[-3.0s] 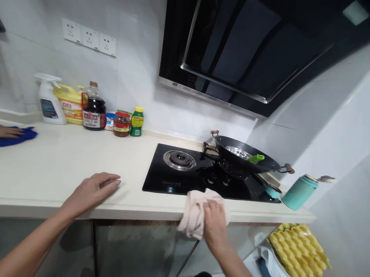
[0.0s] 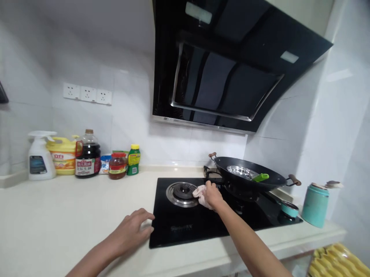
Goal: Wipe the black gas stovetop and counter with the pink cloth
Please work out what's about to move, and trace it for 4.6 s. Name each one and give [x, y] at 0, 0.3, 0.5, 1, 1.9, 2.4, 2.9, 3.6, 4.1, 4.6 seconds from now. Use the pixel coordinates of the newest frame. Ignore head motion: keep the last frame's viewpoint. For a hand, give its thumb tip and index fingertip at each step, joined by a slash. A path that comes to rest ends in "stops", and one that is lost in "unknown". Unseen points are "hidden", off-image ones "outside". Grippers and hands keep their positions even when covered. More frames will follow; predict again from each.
pink cloth: [202, 195] [206, 198] [208, 195] [195, 181] [176, 218] [207, 193] [191, 197] [159, 204] [184, 213] [202, 193]
left hand: [151, 226]/[156, 221] [155, 220]/[159, 215] [157, 218]/[160, 215] [157, 228]/[154, 235] [150, 203]/[153, 202] [155, 212]/[158, 213] [157, 224]/[159, 219] [148, 199]/[150, 195] [152, 202]/[153, 206] [154, 205]/[153, 210]
right hand: [205, 189]/[207, 186] [206, 203]/[208, 193] [208, 198]/[212, 193] [190, 184]/[192, 180] [176, 224]/[180, 218] [201, 191]/[205, 191] unknown

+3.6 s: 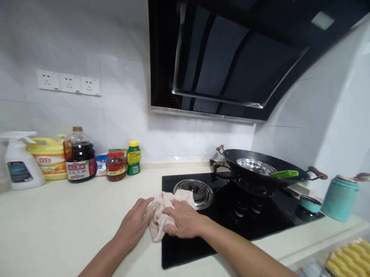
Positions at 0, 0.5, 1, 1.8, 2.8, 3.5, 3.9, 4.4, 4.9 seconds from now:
pink cloth: [168, 211] [198, 219] [214, 192] [287, 222] [172, 258] [220, 242] [221, 233] [176, 254] outside
left hand: [154, 207]/[156, 200] [159, 211]/[160, 213] [162, 213]/[161, 218] [161, 218]/[160, 218] [124, 267]/[126, 259] [191, 256]/[188, 233] [267, 243]/[244, 217] [216, 257]/[204, 229] outside/[136, 249]
right hand: [164, 231]/[163, 212] [206, 229]/[199, 220] [214, 197]/[214, 191] [297, 232]/[292, 221] [180, 243]/[176, 238] [265, 220]/[258, 217] [262, 225]/[259, 218] stops

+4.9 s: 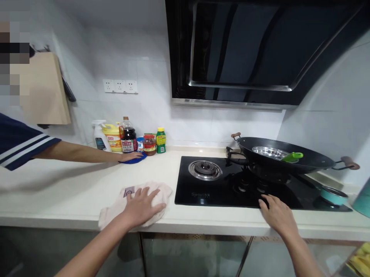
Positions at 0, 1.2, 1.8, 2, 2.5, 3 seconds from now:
pink cloth: [135, 205] [219, 223] [137, 220] [114, 220] [143, 217] [216, 215]
left hand: [164, 205]/[160, 191] [240, 245]/[241, 222] [144, 231]/[151, 207] [117, 229]/[123, 208] [144, 228]/[152, 209] [224, 231]/[224, 218]
right hand: [261, 201]/[262, 196] [262, 202]/[264, 197] [262, 201]/[263, 196] [262, 200]/[263, 196] [264, 196]/[262, 193] [221, 251]/[228, 217]

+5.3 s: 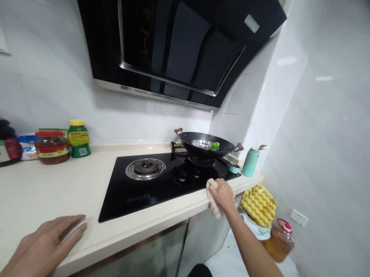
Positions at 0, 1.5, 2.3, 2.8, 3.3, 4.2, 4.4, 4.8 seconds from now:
pink cloth: [215, 197] [232, 206] outside outside [225, 221] outside outside outside
left hand: [82, 226]/[84, 221] [84, 227]/[84, 225] [83, 232]/[87, 227] [80, 234]/[85, 227] [86, 229]/[85, 227] [83, 232]/[86, 229] [82, 234]/[86, 230] [77, 235]/[84, 230]
right hand: [212, 186]/[215, 187] [241, 195]/[233, 192] [133, 261]/[138, 244] outside/[108, 269] [232, 212]/[235, 211] [136, 256]/[146, 248] outside/[96, 271] outside

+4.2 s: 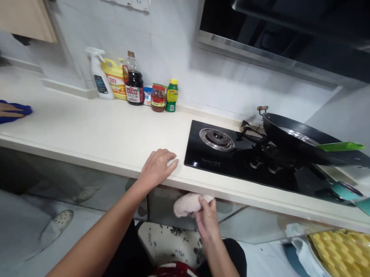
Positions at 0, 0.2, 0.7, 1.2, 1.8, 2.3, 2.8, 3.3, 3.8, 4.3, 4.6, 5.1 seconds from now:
pink cloth: [191, 205] [157, 199] [164, 207] [207, 213] [194, 176] [200, 161] [220, 163] [177, 149] [178, 150] [169, 143] [167, 146] [163, 146]
left hand: [176, 161]/[176, 159] [175, 162]/[176, 160] [174, 161]/[176, 160] [192, 234]/[203, 207] [191, 164]/[192, 157] [214, 175]/[211, 151] [232, 169]/[230, 158] [188, 150]/[183, 139] [179, 164]/[182, 145] [168, 132]/[165, 130] [171, 135]/[170, 129] [181, 144]/[182, 137]
right hand: [202, 197]/[206, 196] [167, 189]/[176, 187] [174, 199]/[179, 198] unknown

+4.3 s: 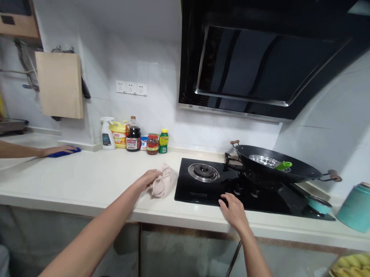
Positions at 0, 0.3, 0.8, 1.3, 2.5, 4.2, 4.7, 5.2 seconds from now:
pink cloth: [164, 182] [161, 185] [158, 185] [154, 206] [165, 207] [156, 160] [172, 166] [151, 188]
left hand: [163, 171]/[160, 171] [165, 174]/[164, 168] [173, 180]/[175, 175] [169, 205]/[173, 194] [181, 206]/[181, 194] [166, 157]/[161, 155] [179, 163]/[176, 160] [153, 194]/[157, 183]

